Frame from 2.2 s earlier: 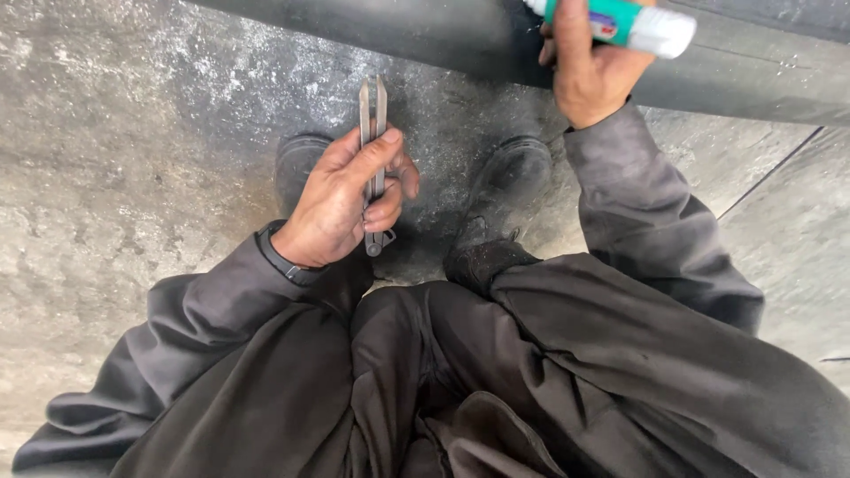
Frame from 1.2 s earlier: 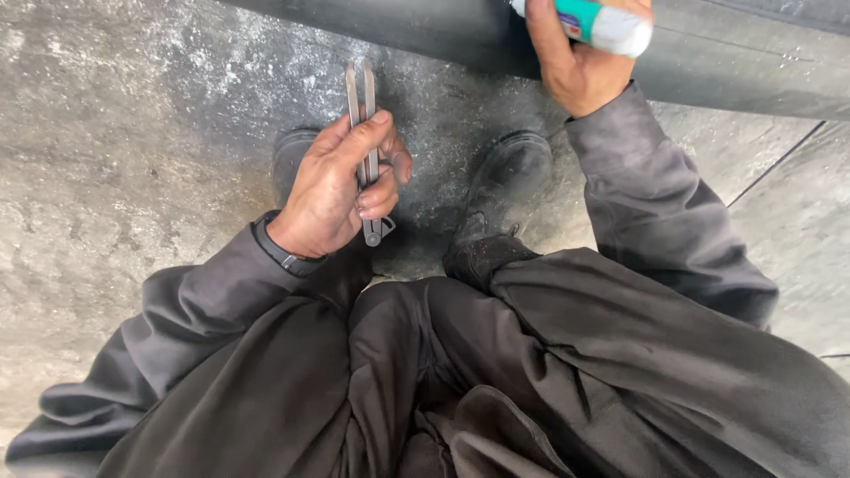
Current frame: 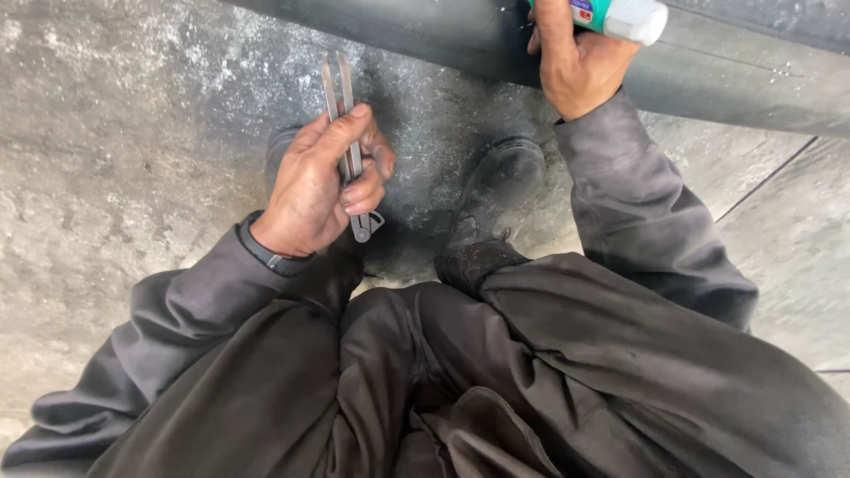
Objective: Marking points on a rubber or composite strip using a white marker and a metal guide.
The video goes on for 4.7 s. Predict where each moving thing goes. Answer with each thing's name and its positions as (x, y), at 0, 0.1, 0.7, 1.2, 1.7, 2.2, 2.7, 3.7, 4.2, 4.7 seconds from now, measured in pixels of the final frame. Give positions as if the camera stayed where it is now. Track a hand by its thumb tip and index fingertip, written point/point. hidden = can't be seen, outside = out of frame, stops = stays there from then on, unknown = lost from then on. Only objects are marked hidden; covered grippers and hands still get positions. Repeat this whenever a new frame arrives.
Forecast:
green and white marker pen: (598, 12) (587, 17) outside outside outside outside outside outside outside outside
metal divider caliper guide: (348, 146) (340, 152) outside outside outside outside outside outside outside outside
left hand: (352, 112)/(364, 138) (344, 114)/(358, 142) outside outside outside outside outside outside outside outside
right hand: outside/(549, 0) (536, 2)/outside outside outside outside outside outside outside outside outside

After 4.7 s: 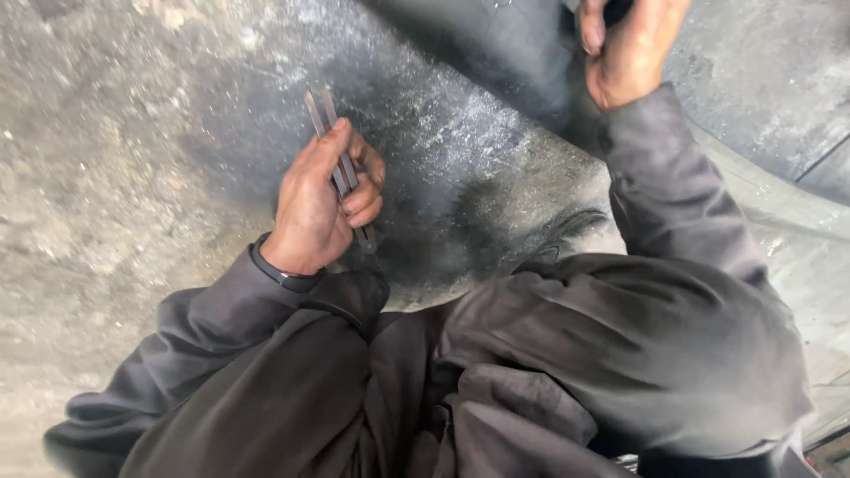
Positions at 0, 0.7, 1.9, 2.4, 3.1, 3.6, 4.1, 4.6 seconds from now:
metal divider caliper guide: (340, 166) (36, 122) hidden hidden outside outside outside outside
left hand: (334, 119)/(351, 146) (70, 121)/(97, 97) unknown
right hand: outside/(614, 0) outside unknown

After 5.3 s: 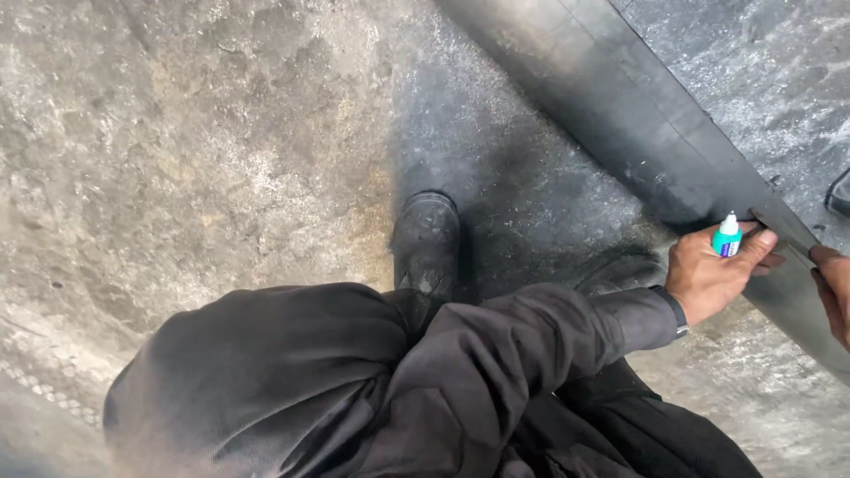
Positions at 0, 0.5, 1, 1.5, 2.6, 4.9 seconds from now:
green and white marker pen: (726, 243) (717, 260) (726, 240) (711, 228) (701, 258) (594, 101)
metal divider caliper guide: (801, 248) (788, 223) (789, 253) (761, 246) (805, 298) hidden
left hand: (772, 241)/(774, 244) (759, 259)/(768, 252) (778, 228)/(776, 256) (766, 225)/(747, 251) (751, 241)/(751, 252) (624, 68)/(633, 55)
right hand: (816, 275)/(813, 258) (821, 267)/outside (794, 267)/(793, 274) (781, 277)/(798, 245) (827, 328)/(807, 302) (648, 43)/(631, 28)

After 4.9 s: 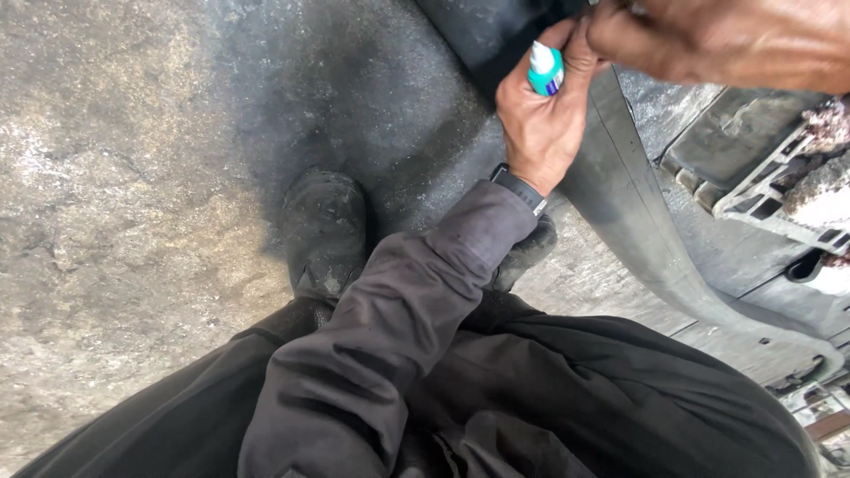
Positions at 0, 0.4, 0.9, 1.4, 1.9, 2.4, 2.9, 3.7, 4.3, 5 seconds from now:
green and white marker pen: (546, 76) (553, 65) (543, 37) (533, 90) (647, 192) (678, 301) (707, 263) (679, 230) (689, 223) (689, 227)
metal divider caliper guide: hidden hidden (614, 7) outside (697, 186) (710, 281) (290, 192) (218, 129) (201, 110) (185, 103)
left hand: (589, 43)/(590, 25) outside outside/(584, 56) (567, 42)/(604, 66) (681, 143)/(731, 121) (732, 311)/(653, 293) (343, 223)/(254, 239) (266, 166)/(200, 184) (253, 155)/(179, 173) (245, 148)/(159, 170)
right hand: (634, 25)/(625, 3) (620, 26)/outside (635, 49)/(642, 5) (558, 50)/(583, 22) (703, 217)/(715, 183) (660, 314)/(717, 309) (701, 249)/(702, 244) (675, 213)/(672, 207) (682, 210)/(676, 204) (687, 213)/(683, 202)

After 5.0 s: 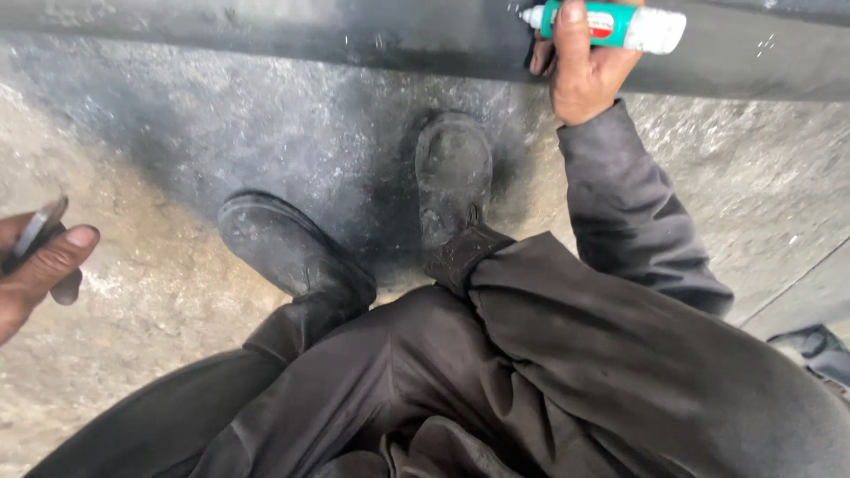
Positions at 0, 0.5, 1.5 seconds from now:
green and white marker pen: (604, 25) (576, 34) (598, 18)
right hand: (576, 12)/outside (526, 21)/(540, 15) (567, 4)/outside

